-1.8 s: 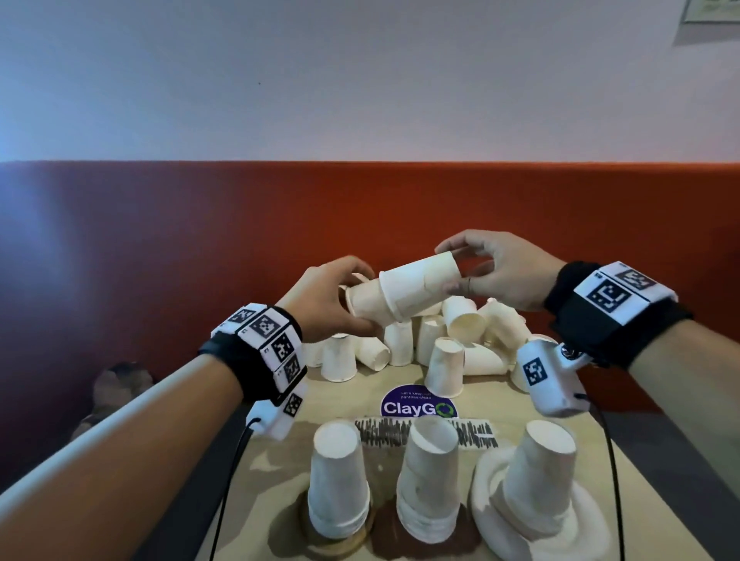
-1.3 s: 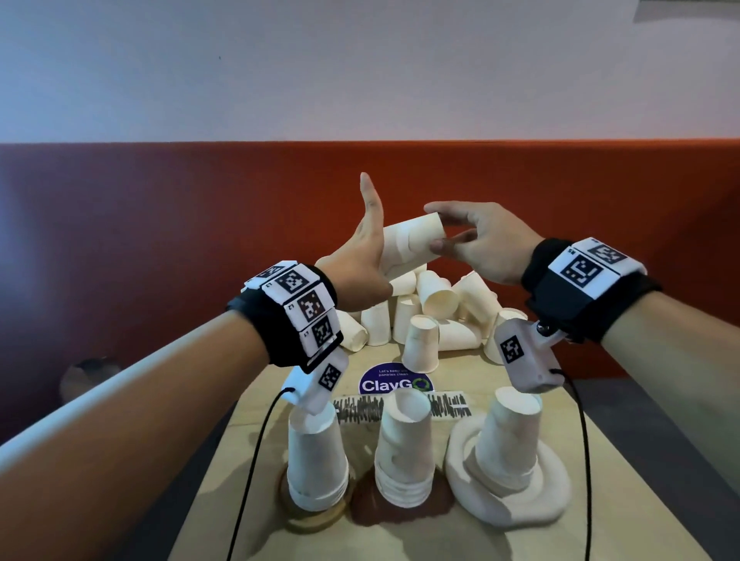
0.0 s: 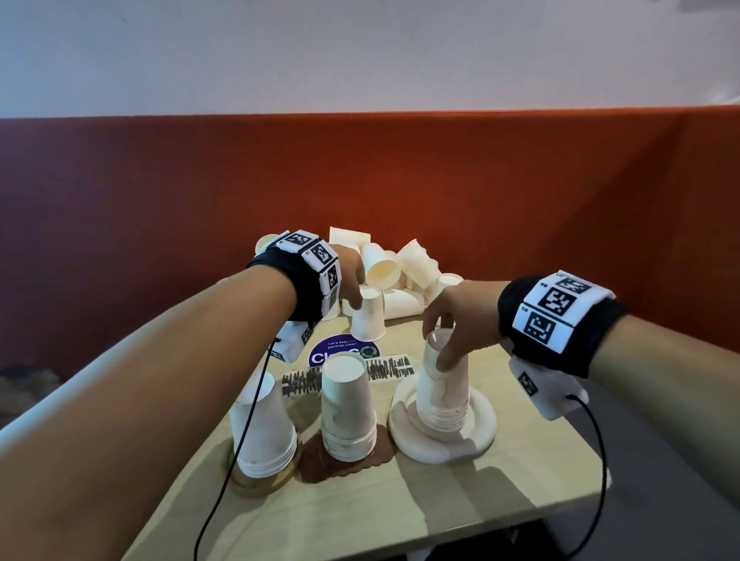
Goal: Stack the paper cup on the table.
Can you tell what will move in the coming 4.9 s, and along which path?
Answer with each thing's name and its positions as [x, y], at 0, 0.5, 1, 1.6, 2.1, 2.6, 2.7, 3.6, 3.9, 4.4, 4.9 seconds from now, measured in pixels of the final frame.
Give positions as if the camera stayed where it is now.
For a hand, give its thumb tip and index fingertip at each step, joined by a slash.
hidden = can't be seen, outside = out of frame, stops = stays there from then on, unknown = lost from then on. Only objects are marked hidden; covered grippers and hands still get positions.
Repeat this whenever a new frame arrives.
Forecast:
white paper cup: [379, 265] [379, 265] [379, 265] [374, 241] [341, 225] [317, 263] [317, 267] hidden hidden hidden hidden
white paper cup: [417, 264] [417, 264] [417, 264] [414, 244] [409, 234] [367, 245] [369, 246] [343, 352] [344, 374] [346, 388] [346, 388]
left hand: [360, 301]/[353, 285] [348, 285]/[338, 282] [366, 262]/[364, 245] [358, 225]/[355, 228] [291, 217]/[320, 224] [306, 257]/[332, 272] [305, 258]/[335, 270] [310, 295]/[313, 289] [317, 301]/[318, 295] [327, 302]/[326, 296] [338, 261]/[331, 253]
right hand: [434, 368]/[425, 344] [433, 276]/[457, 280] [424, 273]/[435, 253] [417, 262]/[431, 242] [421, 264]/[419, 221] [389, 250]/[412, 208] [380, 255]/[396, 215] [341, 356]/[328, 316] [340, 375]/[326, 337] [341, 383]/[329, 346] [373, 236]/[373, 225]

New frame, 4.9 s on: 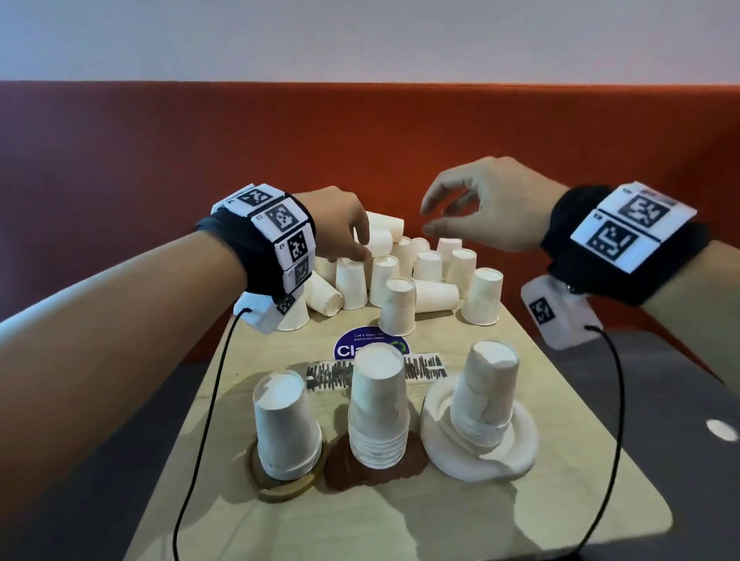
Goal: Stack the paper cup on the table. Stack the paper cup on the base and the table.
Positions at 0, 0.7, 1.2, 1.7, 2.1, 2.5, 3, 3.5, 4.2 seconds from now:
white paper cup: [482, 296] [477, 298] [473, 298] [404, 260] [399, 312] [397, 289] [294, 231] [264, 348] [264, 396]
left hand: [375, 252]/[367, 242] [383, 318]/[374, 294] [368, 360]/[370, 336] [368, 360]/[368, 339] [368, 360]/[372, 334] [356, 338]/[355, 307] [309, 282]/[308, 223] [284, 390]/[276, 326] [281, 437]/[282, 382]
right hand: [421, 229]/[421, 216] [482, 296]/[482, 277] [464, 291]/[477, 276] [400, 255]/[411, 237] [395, 308]/[402, 285] [392, 283]/[402, 260] [276, 217]/[288, 180] [241, 347]/[238, 312] [241, 399]/[249, 362]

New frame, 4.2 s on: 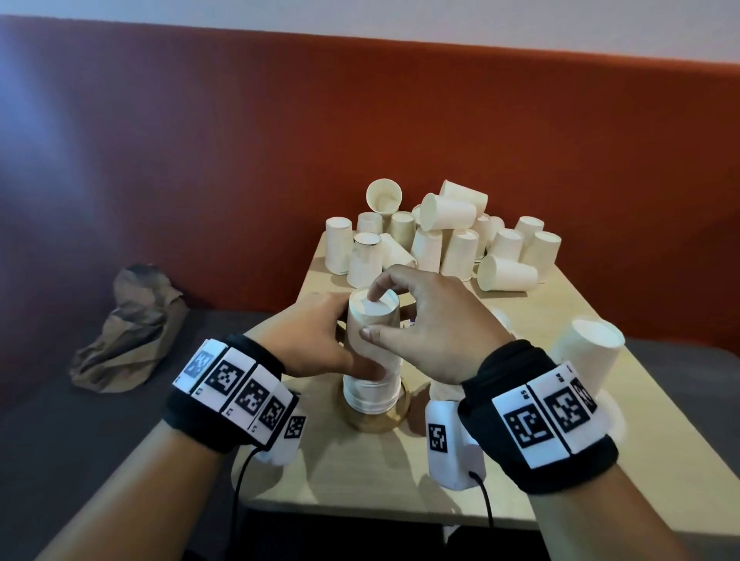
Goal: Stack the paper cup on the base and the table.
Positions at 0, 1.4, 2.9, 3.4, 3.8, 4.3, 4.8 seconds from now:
white paper cup: [373, 334] [370, 353] [370, 353] [370, 353] [370, 353] [370, 353] hidden
white paper cup: [338, 244] [338, 244] [343, 234] [362, 165] [371, 223] [379, 278] [380, 304]
stained white paper cup: [364, 260] [364, 260] [412, 290] [436, 290] stops
left hand: [387, 373]/[388, 326] [347, 223]/[346, 208] [357, 242]/[335, 217] [377, 174]/[354, 164] [392, 233]/[371, 212] [392, 293]/[385, 251] [390, 328]/[388, 278]
right hand: [362, 331]/[369, 300] [457, 195]/[467, 190] [410, 283]/[407, 255] [376, 219]/[381, 207] [380, 249]/[369, 180] [398, 248]/[382, 235] [384, 269]/[383, 267]

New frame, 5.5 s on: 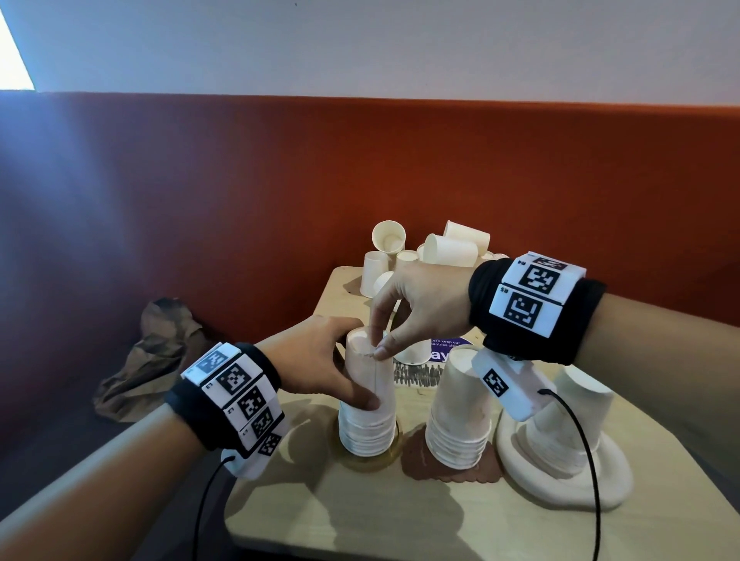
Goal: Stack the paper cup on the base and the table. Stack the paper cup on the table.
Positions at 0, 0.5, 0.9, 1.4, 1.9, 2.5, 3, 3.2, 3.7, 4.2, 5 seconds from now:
stained white paper cup: [413, 350] [413, 350] [413, 350] [418, 324] [422, 331] [498, 356] [498, 356] [498, 356] [500, 353] [455, 212] [423, 237]
white paper cup: hidden hidden [511, 309] [511, 309] [505, 317] [480, 264] [508, 298] [527, 302] [562, 308] [578, 229] [493, 271]
left hand: [378, 406]/[377, 356] [338, 377]/[361, 323] [392, 281]/[385, 266] [408, 340]/[400, 311] [417, 353]/[420, 338] [402, 306]/[394, 282] [448, 335]/[450, 305] [466, 355]/[484, 326] [482, 365]/[483, 337] [462, 233]/[439, 206] [439, 262]/[425, 257]
right hand: [369, 358]/[372, 348] [389, 319]/[393, 314] [462, 258]/[465, 258] [523, 319]/[521, 291] [513, 339]/[510, 311] [488, 274]/[492, 246] [510, 308]/[511, 279] [527, 309]/[527, 282] [560, 313]/[565, 291] [576, 256]/[619, 210] [497, 300]/[535, 261]

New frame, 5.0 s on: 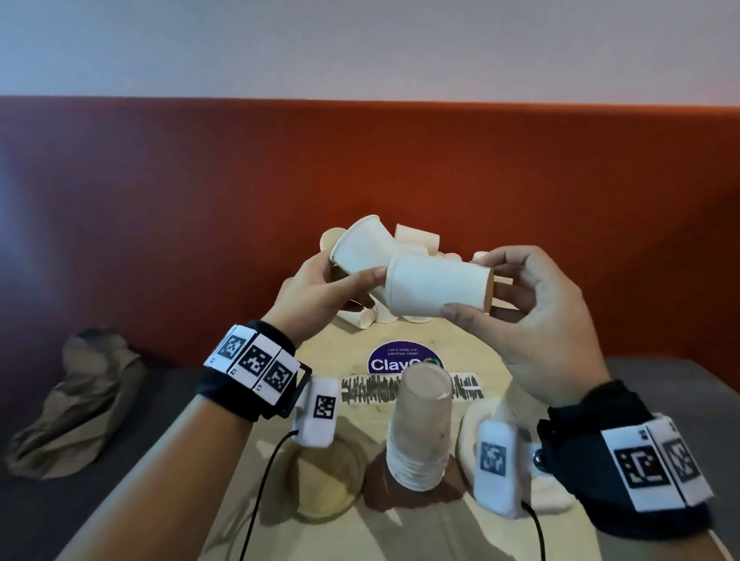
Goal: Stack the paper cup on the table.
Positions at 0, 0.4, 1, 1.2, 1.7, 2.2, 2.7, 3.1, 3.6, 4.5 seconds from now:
stained white paper cup: [365, 251] [378, 282] [414, 338] hidden hidden hidden hidden hidden hidden hidden
white paper cup: [438, 287] [441, 302] [473, 307] [465, 326] [423, 397] [422, 397] [424, 403] stops
stack of white paper cups: [321, 439] [321, 439] [321, 439] [321, 439] [321, 439] [321, 439] outside outside outside [318, 417]
left hand: [384, 277]/[372, 269] [384, 285]/[393, 310] [376, 318]/[386, 323] [394, 326]/[408, 339] [415, 362]/[411, 398] [426, 432]/[401, 397] outside outside outside [281, 401]/[313, 397]
right hand: [445, 316]/[481, 271] [447, 336]/[485, 292] [484, 310]/[494, 244] [459, 318]/[455, 259] [404, 407]/[397, 344] [411, 451]/[401, 365] outside outside outside [303, 461]/[313, 395]

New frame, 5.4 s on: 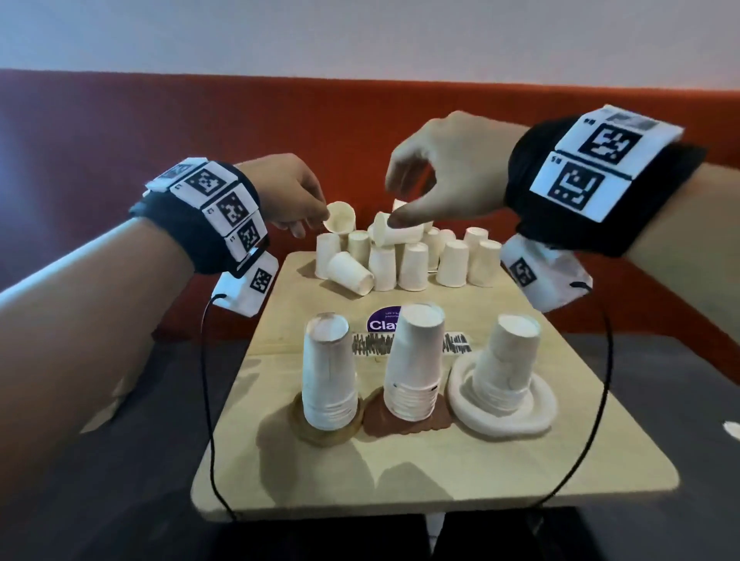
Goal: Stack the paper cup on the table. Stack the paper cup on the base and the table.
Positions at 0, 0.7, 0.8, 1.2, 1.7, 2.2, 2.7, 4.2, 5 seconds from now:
white paper cup: [339, 217] [339, 217] [339, 217] [344, 216] [342, 208] [330, 182] [360, 191] [312, 262] hidden
white paper cup: [397, 230] [397, 230] [397, 230] [397, 228] [410, 225] [444, 203] [492, 196] [336, 233] [325, 345]
left hand: [335, 207]/[332, 214] [353, 201]/[345, 181] [357, 208]/[335, 183] [357, 227]/[336, 200] [352, 215]/[334, 201] [341, 183]/[317, 165] [339, 176]/[341, 178] [288, 304]/[316, 270] [296, 341]/[331, 343]
right hand: [387, 220]/[393, 195] [428, 229]/[423, 206] [426, 236]/[418, 209] [410, 239]/[403, 215] [420, 239]/[420, 216] [461, 220]/[459, 197] [500, 215]/[495, 187] [316, 254]/[323, 212] [304, 350]/[310, 309]

